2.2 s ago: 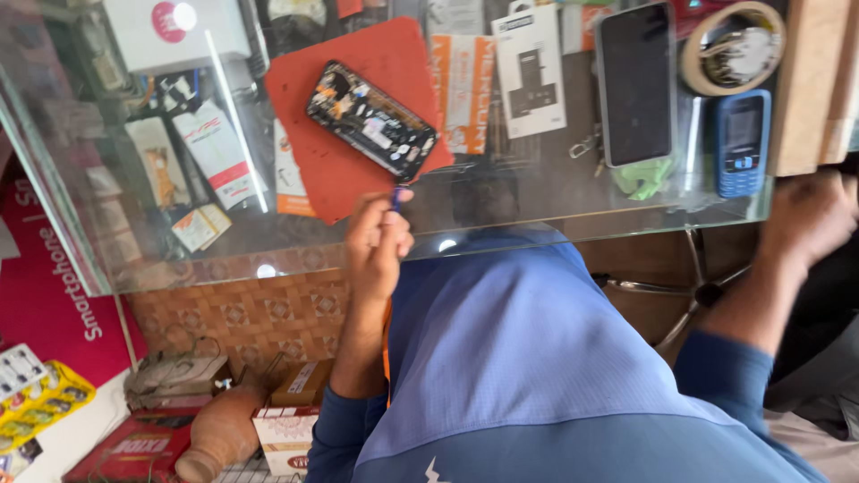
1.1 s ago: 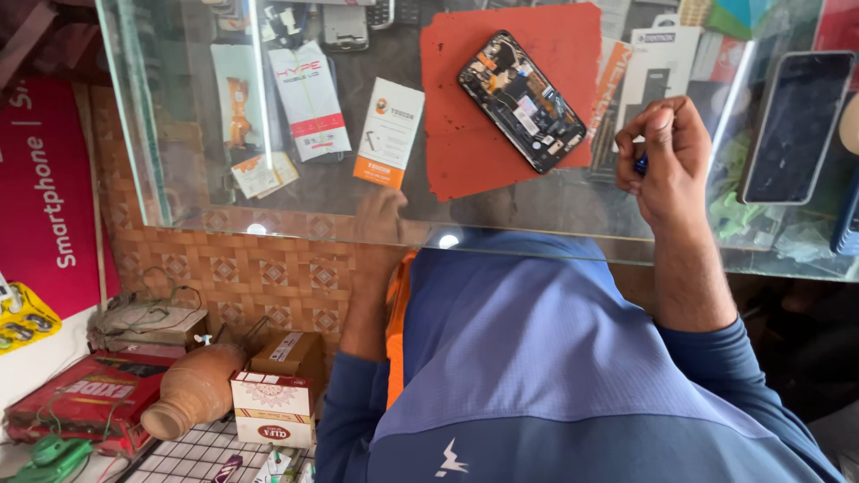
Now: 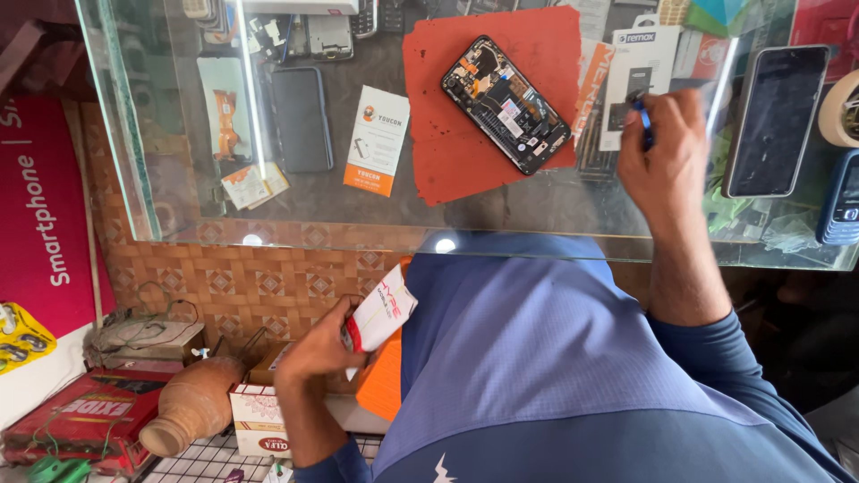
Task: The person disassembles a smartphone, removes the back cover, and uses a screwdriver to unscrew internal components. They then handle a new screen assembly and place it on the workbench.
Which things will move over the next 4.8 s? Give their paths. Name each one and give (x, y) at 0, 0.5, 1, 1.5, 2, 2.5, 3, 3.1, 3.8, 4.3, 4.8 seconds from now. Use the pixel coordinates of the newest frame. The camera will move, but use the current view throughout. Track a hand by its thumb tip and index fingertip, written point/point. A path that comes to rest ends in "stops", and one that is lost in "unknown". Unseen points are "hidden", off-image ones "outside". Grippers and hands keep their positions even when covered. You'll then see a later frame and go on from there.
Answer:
opened black smartphone: (506, 105) (506, 105) (506, 105) (506, 105) (506, 105) (506, 105) (506, 105) (506, 105) (506, 105) (543, 131) (573, 173)
blue screwdriver: (644, 123) (697, 96) (711, 120) (711, 120) (711, 120) (711, 120) (711, 120) (711, 120) (711, 120) (714, 134) (698, 105)
white and red HYPE LCD pouch: (380, 311) (555, 202) (587, 181) (562, 130) (574, 132) (628, 167) (645, 111) (659, 77) (681, 13) (668, 13) (668, 13)
green rubber band: hidden (538, 196) (555, 188) (523, 241) (641, 150) (652, 150) (666, 149) stops
black phone back cover: hidden hidden hidden hidden hidden hidden hidden (736, 85) (754, 53) (745, 55) (745, 55)
red work mat: (493, 106) (493, 106) (493, 106) (493, 106) (493, 106) (493, 106) (493, 106) (493, 106) (493, 106) (536, 136) (574, 174)
left hand: (374, 354)/(368, 301) (508, 249)/(499, 169) (525, 229)/(537, 150) (535, 229)/(484, 112) (535, 195)/(498, 110) (544, 200)/(575, 118) (566, 150)/(630, 54) (576, 122)/(642, 19) (592, 58)/outside (500, 159)/(515, 36) (545, 204)/(524, 113)
right hand: (639, 117)/(641, 117) (671, 119)/(689, 98) (615, 177)/(596, 155) (535, 249)/(545, 241) (648, 164)/(649, 155) (653, 180)/(661, 163) (669, 126)/(666, 111) (702, 83)/(700, 81) (734, 91)/(760, 82) (704, 150)/(714, 136) (688, 130)/(699, 110)

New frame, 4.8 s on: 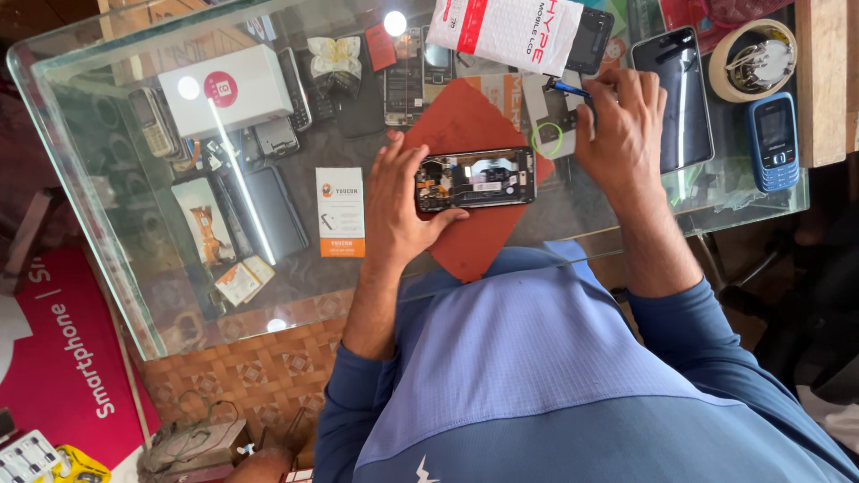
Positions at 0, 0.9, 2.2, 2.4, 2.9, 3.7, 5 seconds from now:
opened black smartphone: (475, 180) (473, 170) (514, 207) (520, 203) (535, 203) (558, 222) (489, 188)
blue screwdriver: (574, 91) (592, 96) stops
red work mat: (467, 181) (457, 165) stops
left hand: (474, 212)/(424, 140) (425, 179)/(387, 143) (511, 229)/(493, 179) (516, 233)/(496, 181) (520, 236)/(515, 188) (516, 246)/(533, 215) (494, 223)/(471, 151)
right hand: (584, 113)/(585, 93) (492, 214)/(501, 142) (519, 210)/(518, 166) (519, 210)/(522, 168) (527, 230)/(540, 188) (543, 248)/(558, 212) (576, 173)/(518, 136)

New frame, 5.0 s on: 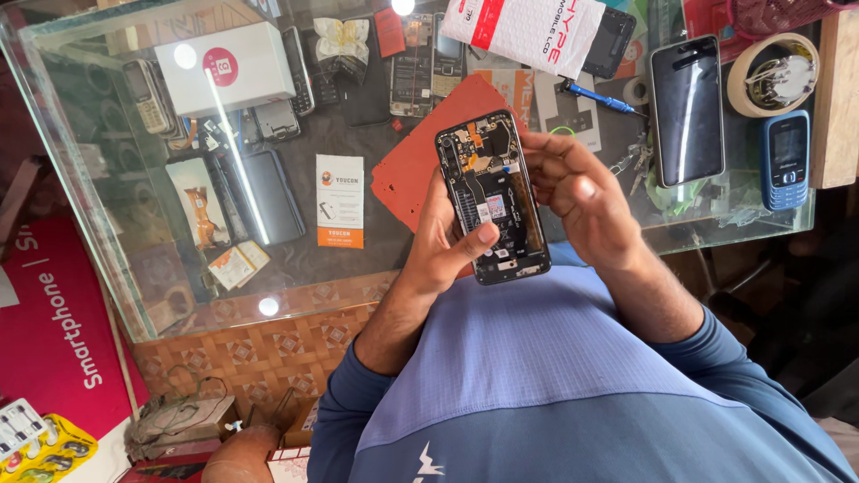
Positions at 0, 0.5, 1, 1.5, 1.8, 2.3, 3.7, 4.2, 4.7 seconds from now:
opened black smartphone: (493, 197) (492, 204) (507, 206) (514, 211) (511, 211) (510, 210) (444, 180) (438, 182) (435, 182)
left hand: (495, 227)/(475, 151) (517, 225)/(478, 169) (522, 232)/(483, 173) (523, 235)/(487, 179) (526, 237)/(488, 177) (527, 235)/(489, 178) (416, 155)/(427, 156) (424, 151)/(424, 157) (427, 150)/(426, 151)
right hand: (582, 181)/(524, 138) (523, 197)/(519, 151) (524, 197)/(526, 174) (530, 202)/(539, 184) (555, 204)/(534, 169) (539, 195)/(542, 181) (483, 213)/(475, 174) (476, 213)/(473, 174) (474, 214)/(465, 173)

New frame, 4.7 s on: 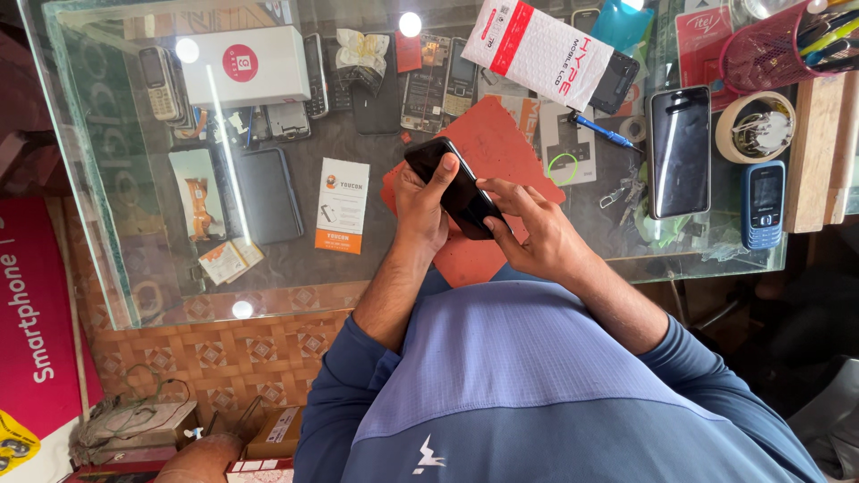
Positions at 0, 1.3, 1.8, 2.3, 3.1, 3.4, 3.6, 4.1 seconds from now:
opened black smartphone: (455, 189) (454, 188) (455, 187) (454, 186) (455, 186) (454, 187) (465, 186) (480, 175)
left hand: (450, 159)/(448, 160) (448, 157)/(447, 160) (448, 157)/(446, 157) (448, 157)/(446, 159) (448, 155)/(446, 159) (448, 155)/(446, 159) (448, 156)/(454, 149) (374, 161)/(444, 131)
right hand: (490, 223)/(487, 184) (490, 222)/(487, 180) (491, 221)/(485, 180) (490, 222)/(485, 178) (490, 221)/(485, 177) (490, 220)/(486, 177) (487, 228)/(500, 164) (505, 209)/(500, 179)

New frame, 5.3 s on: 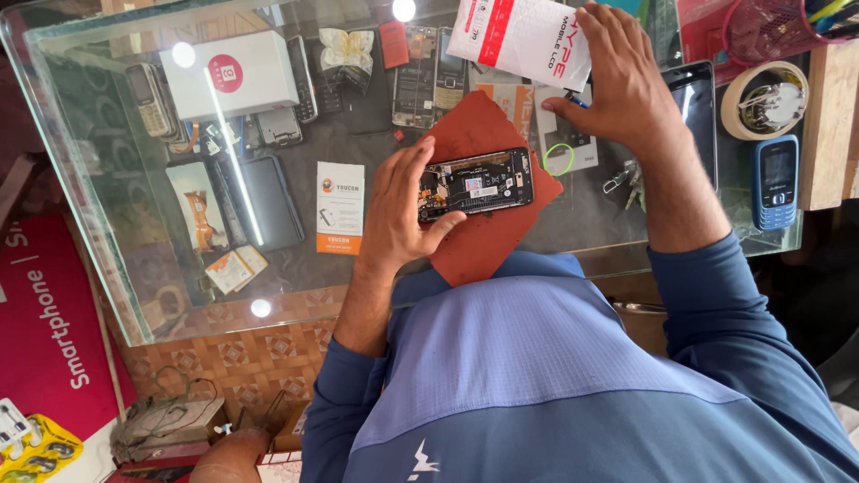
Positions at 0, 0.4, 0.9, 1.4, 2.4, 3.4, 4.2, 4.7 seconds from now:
white and red HYPE LCD pouch: (521, 36) (516, 44) (458, 126) (423, 173) (473, 158) (370, 162) (381, 192) (414, 151)
black phone back cover: hidden hidden (540, 129) (506, 166) (599, 159) (503, 144) (503, 131) (591, 125)
left hand: (467, 215)/(426, 143) (444, 204)/(412, 147) (489, 209)/(448, 121) (421, 208)/(424, 133) (483, 201)/(464, 111) (395, 207)/(361, 120) (391, 194)/(367, 148) (413, 163)/(412, 106)
right hand: (551, 102)/(588, 15) (555, 90)/(583, 15) (509, 160)/(514, 80) (501, 206)/(495, 118) (525, 188)/(526, 112) (523, 176)/(523, 105) (521, 163)/(517, 106) (529, 157)/(535, 102)

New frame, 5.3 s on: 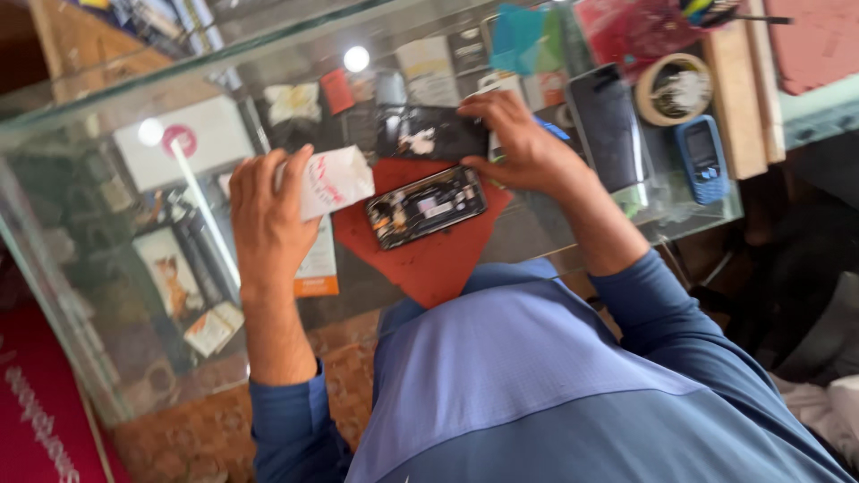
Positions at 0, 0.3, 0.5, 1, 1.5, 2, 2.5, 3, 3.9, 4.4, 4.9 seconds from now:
opened black smartphone: (425, 207) (425, 207) (425, 207) (427, 220) (429, 225) (432, 242) stops
white and red HYPE LCD pouch: (319, 185) (300, 187) (298, 188) (336, 227) (337, 206) (339, 213) (340, 209) (315, 218) (277, 212) (322, 194) (312, 197)
black phone back cover: (431, 134) (411, 142) (394, 151) (405, 152) stops
left hand: (315, 198)/(310, 143) (309, 192)/(310, 143) (310, 199)/(306, 142) (347, 266)/(333, 193) (343, 228)/(333, 174) (323, 221)/(346, 172) (333, 215)/(337, 167) (312, 234)/(318, 185) (284, 214)/(235, 196) (327, 199)/(303, 178) (356, 199)/(353, 186)
right hand: (468, 165)/(464, 109) (475, 154)/(473, 101) (469, 173)/(458, 131) (444, 244)/(412, 192) (439, 255)/(423, 201) (431, 254)/(415, 180) (402, 249)/(389, 177) (403, 252)/(393, 175) (388, 225)/(371, 183) (370, 205)/(351, 186) (556, 124)/(566, 103)

